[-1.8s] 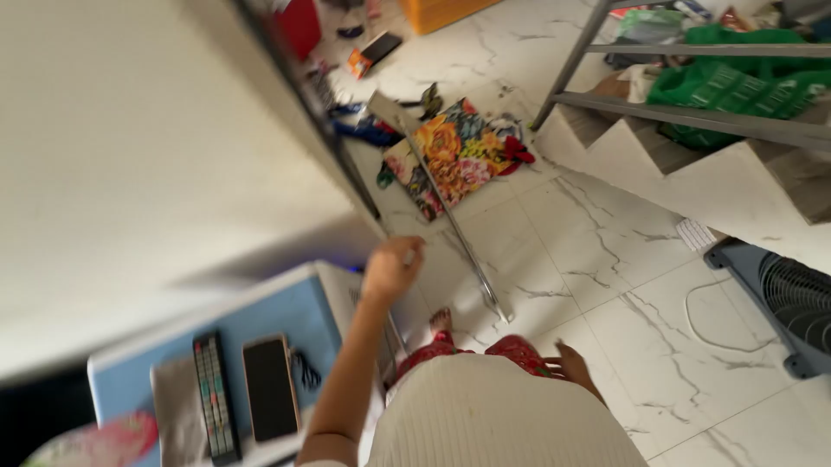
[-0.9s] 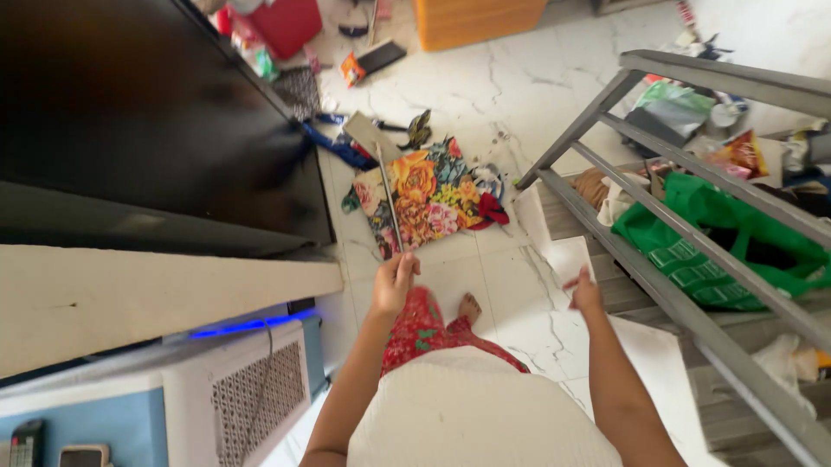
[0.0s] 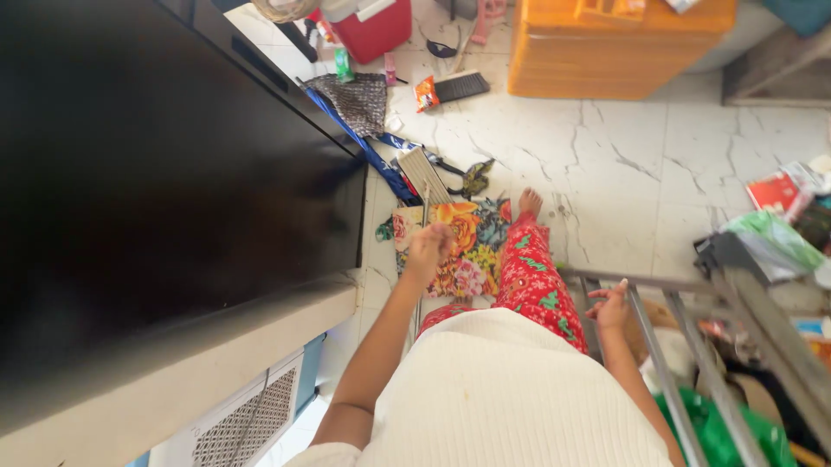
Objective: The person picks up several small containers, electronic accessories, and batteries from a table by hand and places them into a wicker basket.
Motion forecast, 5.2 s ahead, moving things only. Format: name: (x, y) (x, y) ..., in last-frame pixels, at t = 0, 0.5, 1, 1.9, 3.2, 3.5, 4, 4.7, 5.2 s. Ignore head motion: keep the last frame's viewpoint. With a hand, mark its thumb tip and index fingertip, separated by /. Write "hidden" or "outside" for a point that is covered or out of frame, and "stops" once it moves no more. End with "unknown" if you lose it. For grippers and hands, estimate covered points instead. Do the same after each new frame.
wicker basket with handle: (283, 8) (283, 8) (283, 8) (283, 8) outside outside outside (304, 4) outside
long pink box: hidden hidden hidden hidden outside outside outside (309, 12) outside
mint green round jar: hidden hidden hidden hidden outside outside (319, 7) (330, 23) (351, 13)
left hand: (434, 225)/(448, 241) (489, 164)/(508, 181) (489, 117)/(501, 115) (448, 41)/(480, 49) (315, 7)/outside outside (323, 2)/(321, 14) (345, 24)/(342, 32) (359, 10)/(353, 19)
right hand: (627, 274)/(588, 289) (685, 127)/(657, 153) (640, 87)/(633, 104) outside/(607, 24) outside/(472, 0) outside/(475, 20) outside/(452, 6) outside/(444, 1) outside

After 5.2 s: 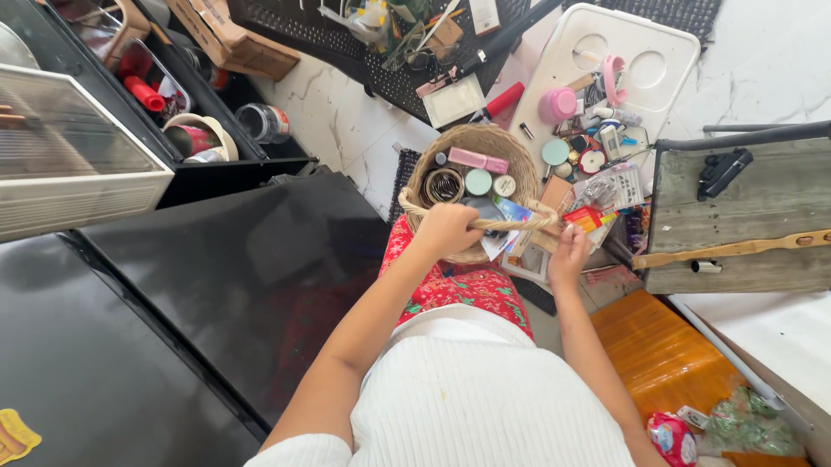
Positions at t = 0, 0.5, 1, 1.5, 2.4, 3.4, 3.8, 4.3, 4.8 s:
wicker basket with handle: (475, 189) (488, 199) (473, 227) (462, 231) (491, 223) (511, 199) (513, 201) (508, 206) (508, 207)
small lilac bottle with white cap: hidden hidden hidden hidden hidden (604, 149) (551, 159) (549, 154) (578, 154)
long pink box: (478, 161) (499, 178) (499, 218) (486, 221) (483, 201) (483, 201) (483, 201) (483, 201) (473, 185)
mint green round jar: (478, 182) (490, 197) (478, 225) (464, 228) (469, 218) stops
left hand: (480, 231)/(469, 226) (472, 251)/(464, 242) (414, 252)/(424, 244) (406, 243)/(413, 236) (473, 275)/(470, 268) (503, 256)/(496, 252) (505, 260)/(497, 257) stops
right hand: (566, 228)/(563, 223) (492, 247)/(490, 252) (450, 282)/(436, 287) (440, 283)/(423, 288) (565, 199)/(574, 192) (529, 192)/(531, 185) (474, 196)/(480, 186) (467, 189)/(480, 173) (487, 195)/(494, 185)

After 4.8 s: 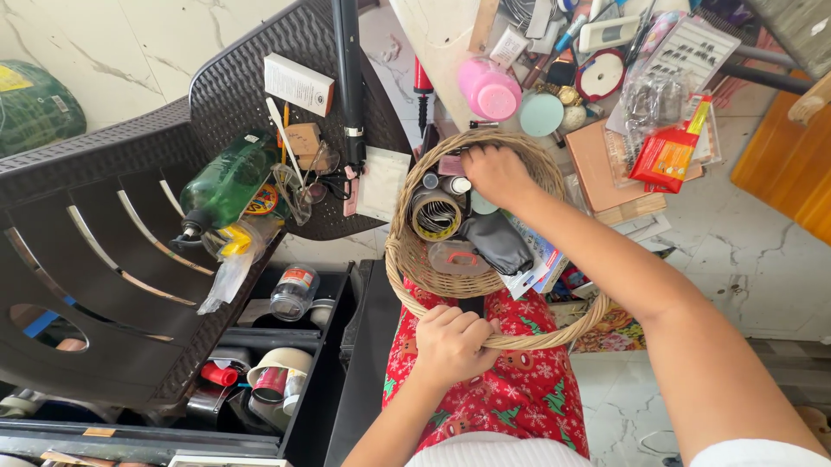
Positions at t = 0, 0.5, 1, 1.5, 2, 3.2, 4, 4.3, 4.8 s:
wicker basket with handle: (479, 217) (478, 214) (479, 215) (492, 202) stops
long pink box: (457, 165) (479, 175) (519, 186) (528, 220) (552, 208) (564, 194) stops
mint green round jar: (540, 114) (540, 114) (540, 114) (540, 114) (540, 114) (515, 97) (487, 161) (489, 176) (528, 177)
left hand: (496, 324)/(479, 339) (497, 320)/(478, 336) (497, 323)/(478, 340) (498, 320)/(477, 310) (505, 181)/(517, 171) (473, 190)/(490, 160) (485, 169)/(486, 137) (486, 214)/(486, 149) (520, 212)/(518, 149)
right hand: (474, 174)/(472, 159) (474, 185)/(482, 161) (516, 206)/(506, 176) (529, 235)/(519, 216) (546, 230)/(551, 197) (527, 108)/(507, 96) (500, 194)/(517, 161) (488, 201)/(501, 148) (503, 202)/(527, 154)

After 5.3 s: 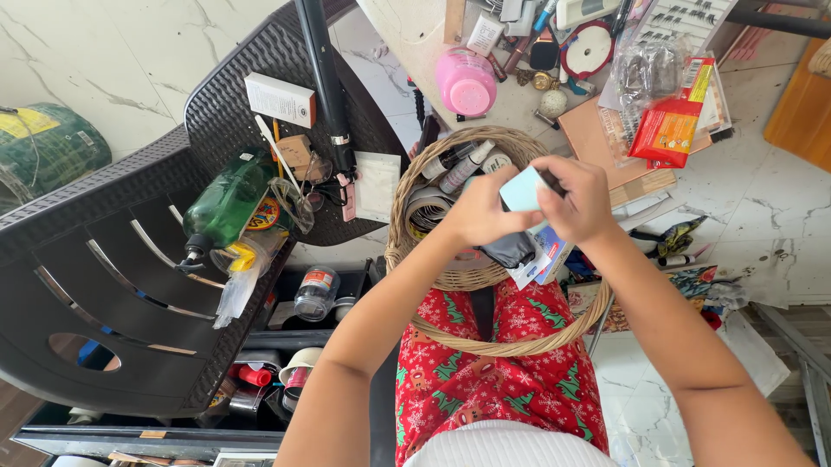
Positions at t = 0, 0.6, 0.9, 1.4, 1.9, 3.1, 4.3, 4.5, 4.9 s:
mint green round jar: (525, 195) (517, 187) (490, 182) (473, 187) (474, 197) (228, 147) stops
mint green round jar: hidden hidden hidden hidden hidden (456, 186) (450, 218) (448, 222) (434, 223)
left hand: (534, 222)/(520, 187) (518, 222)/(509, 153) (466, 160)/(500, 182) (451, 154)/(496, 182) (490, 191)/(492, 183) (358, 165)/(317, 159) (444, 171)/(465, 206) (452, 174)/(466, 221) (432, 167)/(479, 202)
right hand: (532, 193)/(533, 169) (514, 197)/(534, 159) (527, 221)/(519, 187) (519, 231)/(522, 174) (509, 231)/(501, 162) (480, 200)/(460, 188) (482, 231)/(450, 228) (488, 236)/(454, 236) (535, 223)/(546, 139)

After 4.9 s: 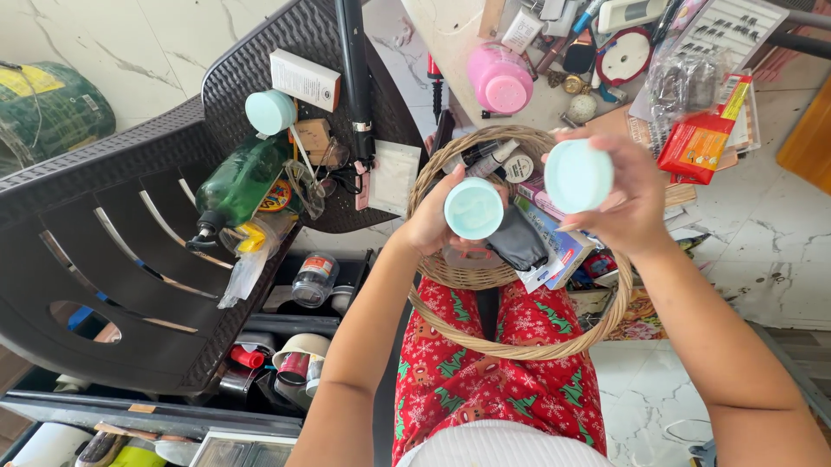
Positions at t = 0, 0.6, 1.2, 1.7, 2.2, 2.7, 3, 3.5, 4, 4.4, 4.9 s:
mint green round jar: (473, 209) (505, 196) (510, 206) (215, 116) (234, 120) stops
white USB charger cube: (522, 31) (522, 31) (522, 31) (522, 31) (522, 31) (531, 46) (557, 121) (460, 200) (464, 218) hidden hidden
white remote with a small black device: (631, 13) (631, 13) (631, 13) (631, 13) (631, 13) (631, 13) (631, 13) (631, 13) (631, 13) (631, 13) (607, 14)
left hand: (459, 164)/(500, 205) (486, 188)/(498, 169) (513, 241)/(508, 191) (249, 125)/(204, 122) (331, 117)/(328, 107) (461, 157)/(450, 165) (506, 179)/(495, 136) (458, 217)/(463, 195) (455, 232)/(458, 215) (450, 248)/(447, 236) (491, 211)/(492, 207)
right hand: (563, 226)/(586, 145) (524, 237)/(536, 173) (532, 210)/(519, 188) (535, 189)/(546, 154) (560, 121)/(555, 94) (539, 65)/(544, 41) (547, 153)/(553, 113) (514, 199)/(519, 181) (505, 195)/(519, 161) (509, 200)/(513, 164) (618, 54)/(619, 13)

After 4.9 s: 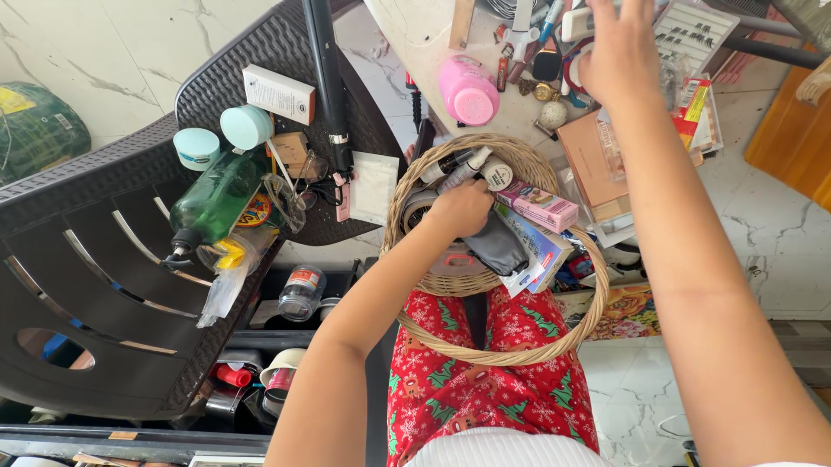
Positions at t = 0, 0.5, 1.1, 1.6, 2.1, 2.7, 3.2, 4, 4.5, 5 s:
white remote with a small black device: (582, 23) (603, 59) (504, 216) (513, 243) (521, 203) (497, 211) (476, 219) (395, 211) (388, 210) (401, 207)
round red and white spool: (575, 71) (575, 71) (575, 71) (575, 71) (575, 71) (575, 71) (602, 83) (424, 222) (429, 224) hidden
left hand: (480, 213)/(481, 208) (500, 213)/(501, 190) (502, 209)/(497, 178) (490, 244)/(491, 199) (452, 238)/(461, 226) (493, 217)/(491, 172) (476, 218)/(484, 200) (394, 209)/(399, 174) (401, 214)/(393, 171) (416, 215)/(408, 174)
right hand: (599, 50)/(598, 10) (574, 94)/(595, 53) (501, 248)/(500, 192) (517, 268)/(493, 202) (509, 215)/(507, 206) (505, 232)/(495, 185) (583, 102)/(610, 48) (422, 233)/(418, 222) (538, 133)/(538, 112) (596, 14)/(600, 1)

